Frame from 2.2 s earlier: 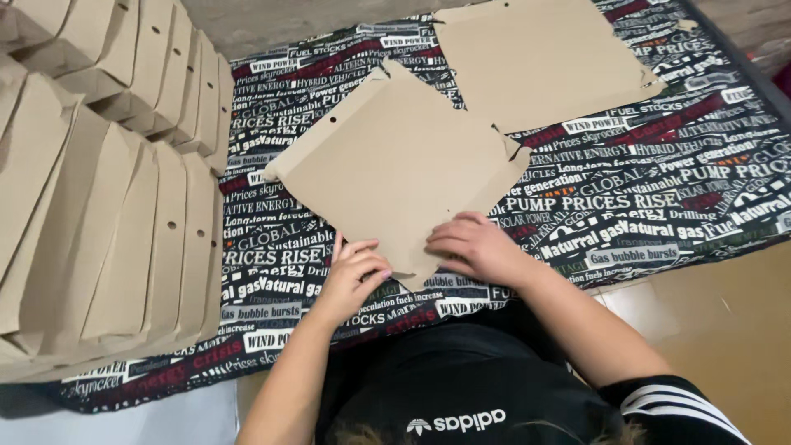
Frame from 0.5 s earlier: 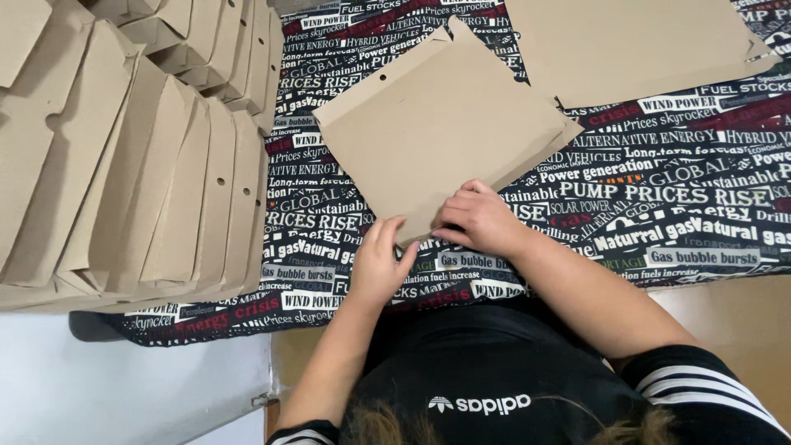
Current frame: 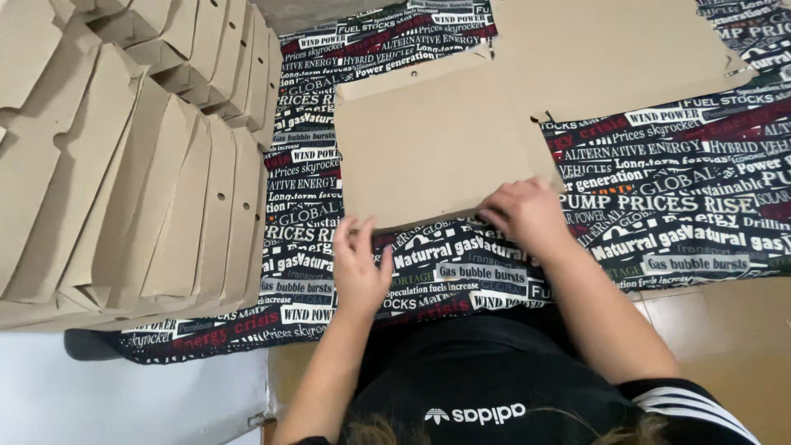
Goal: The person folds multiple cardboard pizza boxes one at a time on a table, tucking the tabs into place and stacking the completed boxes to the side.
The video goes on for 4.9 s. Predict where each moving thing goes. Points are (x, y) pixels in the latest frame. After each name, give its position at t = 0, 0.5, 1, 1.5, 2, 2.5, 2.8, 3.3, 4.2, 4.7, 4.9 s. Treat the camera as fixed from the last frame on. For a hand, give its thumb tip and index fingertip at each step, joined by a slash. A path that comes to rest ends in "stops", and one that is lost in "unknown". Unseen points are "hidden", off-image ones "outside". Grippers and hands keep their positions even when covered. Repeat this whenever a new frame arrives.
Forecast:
brown cardboard pizza box tray: (445, 142) (411, 158) (401, 156) (399, 154) (399, 155) (400, 153) (402, 155) (410, 160) (423, 177) (416, 172) (411, 162)
left hand: (389, 246)/(380, 222) (387, 257)/(386, 242) (388, 260)/(385, 263) (385, 275)/(387, 274) (378, 260)/(374, 267) (388, 264)/(384, 269) (393, 263)/(387, 270) (392, 267)/(384, 266) (394, 284)/(398, 266) (405, 280)/(402, 280) (394, 275)/(394, 274)
right hand: (474, 217)/(478, 212) (464, 260)/(454, 235) (427, 260)/(424, 243) (409, 240)/(418, 229) (407, 248)/(413, 244) (409, 246)/(415, 241) (409, 251)/(414, 247) (426, 250)/(434, 243) (460, 282)/(449, 260) (438, 290)/(433, 267) (427, 257)/(428, 250)

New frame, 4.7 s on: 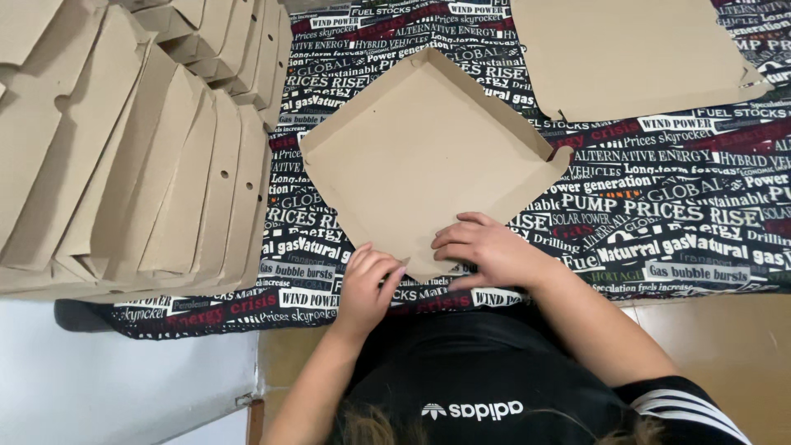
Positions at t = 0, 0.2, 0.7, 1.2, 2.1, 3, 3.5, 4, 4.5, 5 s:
brown cardboard pizza box tray: (430, 164) (424, 154) (435, 152) (440, 152) (423, 156) (442, 149) (387, 117) (368, 81) (374, 84) (374, 84)
brown cardboard pizza box tray: (628, 47) (628, 47) (628, 47) (628, 47) (628, 47) (628, 47) (645, 42) (654, 49) (595, 150) (589, 164)
left hand: (411, 273)/(407, 273) (400, 267)/(400, 267) (409, 264)/(409, 262) (419, 267)/(416, 245) (412, 271)/(415, 263) (426, 263)/(424, 244) (394, 225)/(392, 192) (414, 163)/(412, 140) (516, 247)/(529, 218) (489, 251)/(490, 244)
right hand: (444, 285)/(440, 262) (436, 252)/(436, 245) (431, 248)/(435, 246) (433, 252)/(436, 248) (453, 249)/(455, 241) (442, 253)/(443, 248) (547, 135)/(565, 113) (569, 114)/(574, 113) (549, 238)/(553, 231) (539, 269)/(537, 244)

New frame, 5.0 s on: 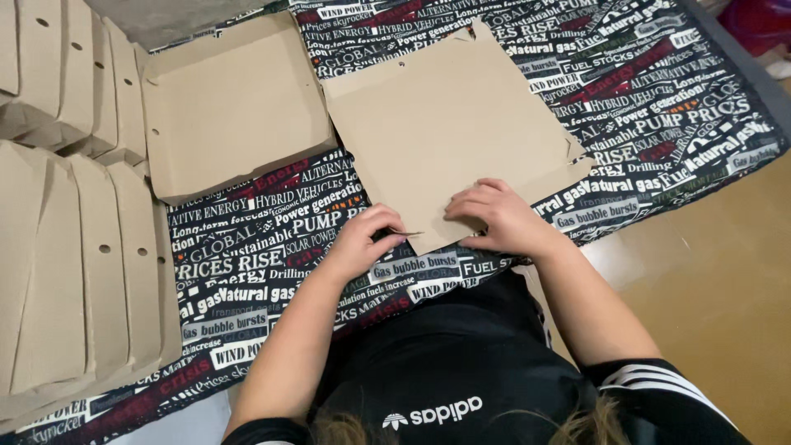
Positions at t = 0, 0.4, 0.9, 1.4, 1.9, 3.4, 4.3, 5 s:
left hand: (407, 238)/(406, 231) (396, 246)/(396, 241) (395, 230)/(391, 228) (391, 225)/(384, 226) (404, 228)/(403, 217) (424, 236)/(416, 209) (412, 231)/(407, 233) (417, 240)/(414, 224)
right hand: (454, 242)/(445, 220) (442, 207)/(444, 206) (434, 222)/(437, 219) (433, 224)/(434, 222) (429, 224)/(432, 221) (461, 228)/(464, 224) (443, 227)/(449, 224) (436, 232)/(441, 228)

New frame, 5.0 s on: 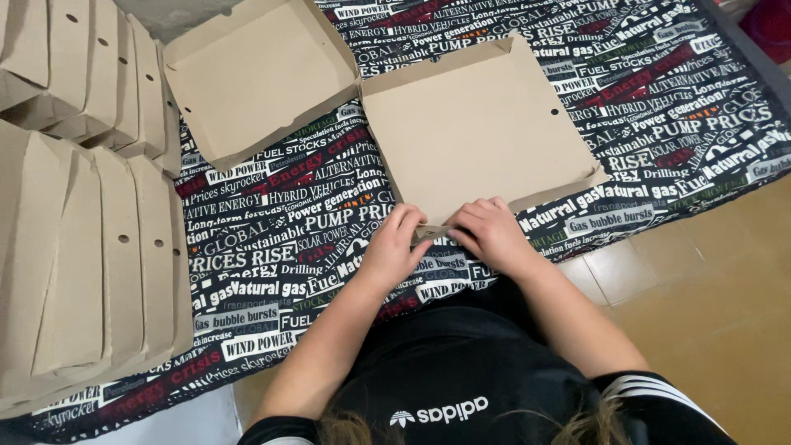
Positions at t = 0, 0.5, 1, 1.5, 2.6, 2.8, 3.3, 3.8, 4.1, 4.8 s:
brown cardboard pizza box tray: (476, 136) (486, 142) (497, 168) (462, 159) (457, 137) (458, 137) (472, 145) (483, 149) (467, 158) (455, 145)
left hand: (429, 241)/(426, 224) (412, 241)/(417, 230) (428, 236)/(440, 225) (442, 267)/(447, 255) (431, 249)/(423, 252) (422, 246)/(415, 250) (432, 255)/(428, 240) (390, 225)/(387, 207) (429, 262)/(435, 251) (434, 269)/(418, 261)
right hand: (448, 234)/(453, 230) (515, 232)/(518, 220) (473, 254)/(473, 244) (496, 261)/(494, 248) (467, 232)/(470, 231) (464, 230)/(467, 229) (448, 247)/(454, 245) (517, 246)/(522, 244) (455, 279)/(453, 263) (460, 234)/(468, 228)

